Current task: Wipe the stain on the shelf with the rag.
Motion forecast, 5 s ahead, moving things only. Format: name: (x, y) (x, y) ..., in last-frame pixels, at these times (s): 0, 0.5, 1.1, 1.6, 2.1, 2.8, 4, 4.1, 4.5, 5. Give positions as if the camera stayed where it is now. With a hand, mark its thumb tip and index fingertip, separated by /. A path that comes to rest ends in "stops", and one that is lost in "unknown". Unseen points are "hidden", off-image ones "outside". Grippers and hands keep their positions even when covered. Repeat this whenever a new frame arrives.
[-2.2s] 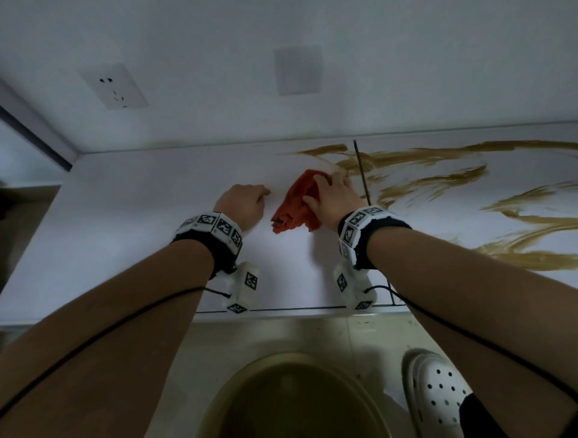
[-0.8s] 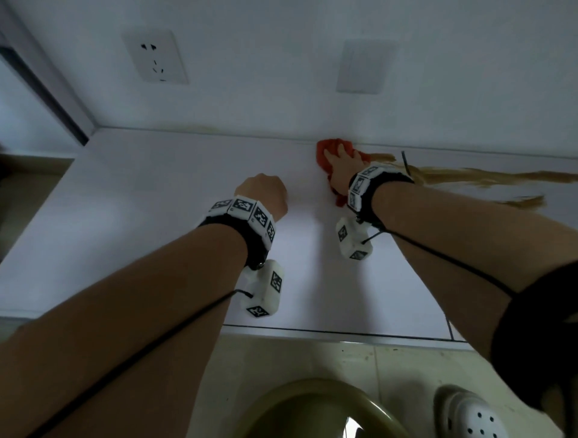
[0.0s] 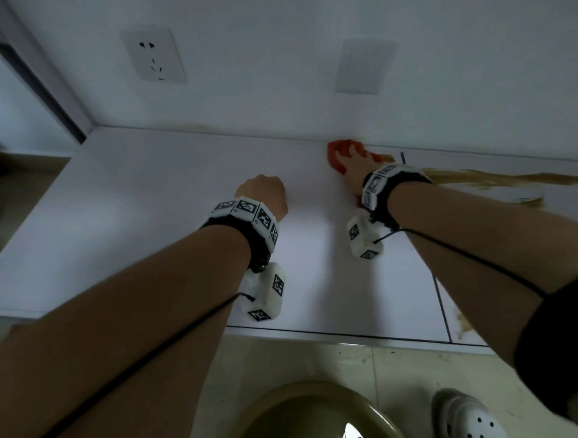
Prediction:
red rag: (348, 155) (308, 172) (353, 192) (366, 171) (334, 200) (362, 209) (350, 162) (355, 156) (398, 172) (343, 174)
left hand: (271, 201)/(279, 204) (278, 196)/(277, 203) (281, 205)/(282, 214) (283, 203)/(287, 214) (298, 204)/(294, 207) (305, 207)/(307, 217) (301, 202)/(300, 207) (303, 202)/(301, 204) (305, 201)/(306, 209) (299, 206)/(301, 213)
right hand: (348, 173)/(336, 149) (305, 196)/(292, 170) (342, 220)/(336, 190) (362, 194)/(351, 167) (327, 229)/(318, 198) (359, 238)/(346, 205) (339, 186)/(335, 160) (345, 177)/(340, 152) (390, 189)/(384, 163) (343, 199)/(329, 173)

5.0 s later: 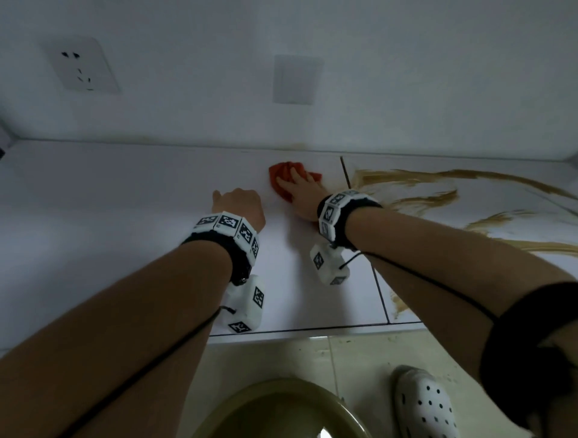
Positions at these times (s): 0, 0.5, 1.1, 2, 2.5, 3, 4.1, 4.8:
red rag: (290, 179) (335, 203) (334, 182) (338, 196) (290, 223) (340, 213) (350, 266) (328, 247)
left hand: (247, 212)/(249, 219) (249, 218)/(248, 225) (251, 213)/(250, 219) (248, 213)/(249, 224) (257, 224)/(264, 207) (235, 247)/(246, 224) (231, 326)/(239, 328) (253, 318)/(259, 336)
right hand: (291, 203)/(277, 178) (324, 230)/(322, 198) (324, 196)/(321, 174) (328, 214)/(327, 189) (281, 260)/(273, 220) (321, 237)/(328, 206) (347, 292)/(338, 255) (326, 273)/(311, 243)

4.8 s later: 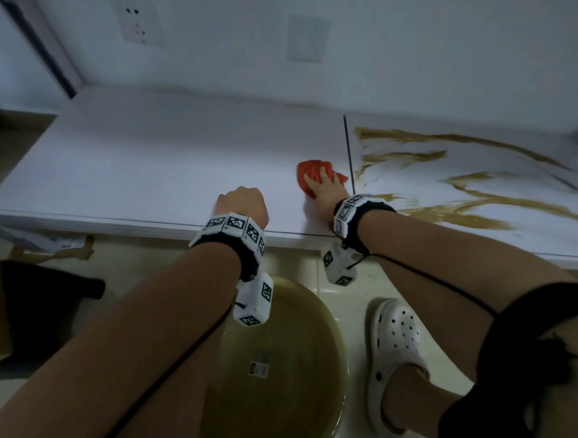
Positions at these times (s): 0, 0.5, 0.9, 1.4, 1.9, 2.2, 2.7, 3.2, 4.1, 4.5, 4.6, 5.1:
red rag: (316, 176) (351, 208) (343, 257) (319, 339) outside hidden hidden outside hidden outside outside outside
left hand: (249, 210)/(251, 219) (241, 229)/(246, 239) (249, 234)/(268, 215) (216, 309)/(223, 247) unknown
right hand: (312, 196)/(303, 174) (355, 242)/(339, 206) (355, 258)/(337, 241) (354, 319)/(301, 306) outside/(413, 376) unknown

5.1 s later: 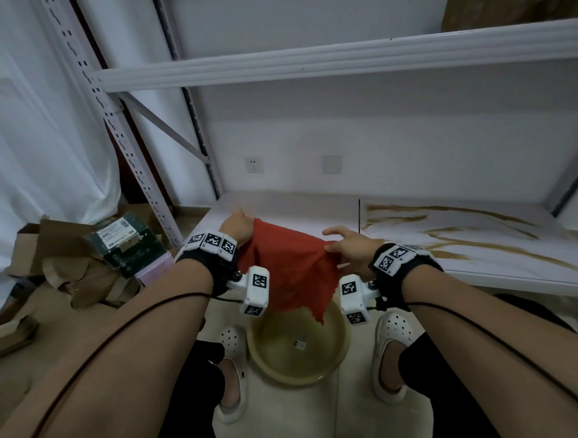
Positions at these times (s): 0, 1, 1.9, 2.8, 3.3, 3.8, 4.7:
red rag: (289, 266) (336, 277) (392, 234) (387, 229) (315, 218) (287, 217) (425, 216)
left hand: (251, 217)/(253, 220) (293, 226)/(287, 231) (373, 199)/(361, 209) (363, 211)/(364, 210) (309, 199)/(313, 210) (275, 199)/(282, 190) (382, 185)/(391, 176)
right hand: (324, 250)/(319, 235) (343, 258)/(345, 258) (416, 210)/(412, 221) (402, 218)/(396, 214) (322, 212)/(315, 213) (294, 204)/(290, 218) (420, 195)/(417, 205)

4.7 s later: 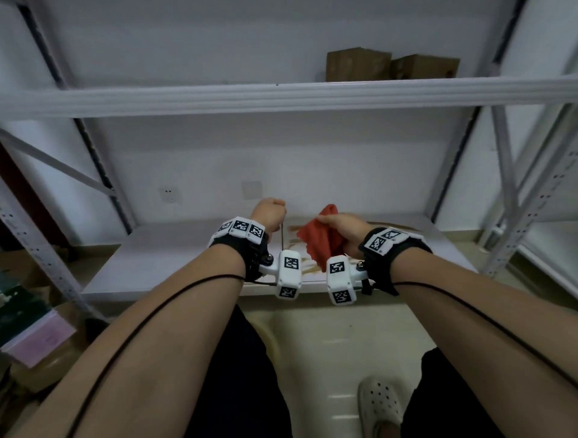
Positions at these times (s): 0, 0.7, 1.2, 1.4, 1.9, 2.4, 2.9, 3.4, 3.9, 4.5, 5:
red rag: (322, 238) (316, 261) (305, 273) (303, 276) (297, 269) (283, 272) (307, 274) (328, 265) (301, 270) (289, 267) (300, 267)
left hand: (281, 212)/(289, 203) (266, 258)/(272, 255) (263, 283)/(263, 287) (263, 282)/(262, 287) (266, 281)/(266, 281) (267, 278)/(267, 280) (267, 280)/(268, 283) (269, 281)/(271, 284) (269, 277)/(270, 278) stops
right hand: (313, 219)/(315, 228) (315, 255)/(313, 250) (318, 278)/(302, 268) (315, 284)/(299, 273) (310, 279)/(293, 266) (294, 281)/(280, 270) (316, 286)/(304, 270) (336, 277)/(327, 261) (314, 280)/(299, 265) (298, 281)/(284, 270) (309, 280)/(296, 271)

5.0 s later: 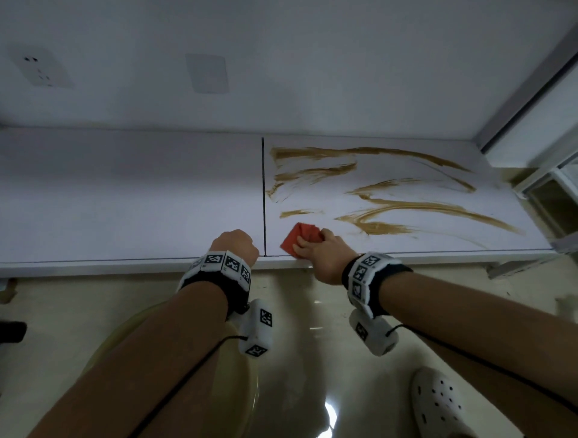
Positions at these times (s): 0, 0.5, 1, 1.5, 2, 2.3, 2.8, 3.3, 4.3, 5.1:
red rag: (301, 238) (301, 205) (271, 220) (299, 226) (325, 212) (278, 239) (342, 226) (312, 227) (372, 226) (379, 230)
left hand: (242, 249)/(247, 256) (245, 248)/(254, 255) (246, 251)/(248, 258) (244, 248)/(246, 258) (243, 246)/(250, 255) (247, 250)/(246, 257) (256, 248)/(259, 254) (283, 246)/(281, 247) (287, 249)/(291, 257) (292, 250)/(298, 258)
right hand: (315, 264)/(293, 243) (304, 224)/(292, 206) (280, 244)/(262, 224) (309, 254)/(291, 229) (326, 241)/(316, 213) (295, 264)/(266, 241) (350, 256)/(333, 227) (328, 257)/(302, 232) (379, 255)/(362, 225) (385, 257)/(368, 229)

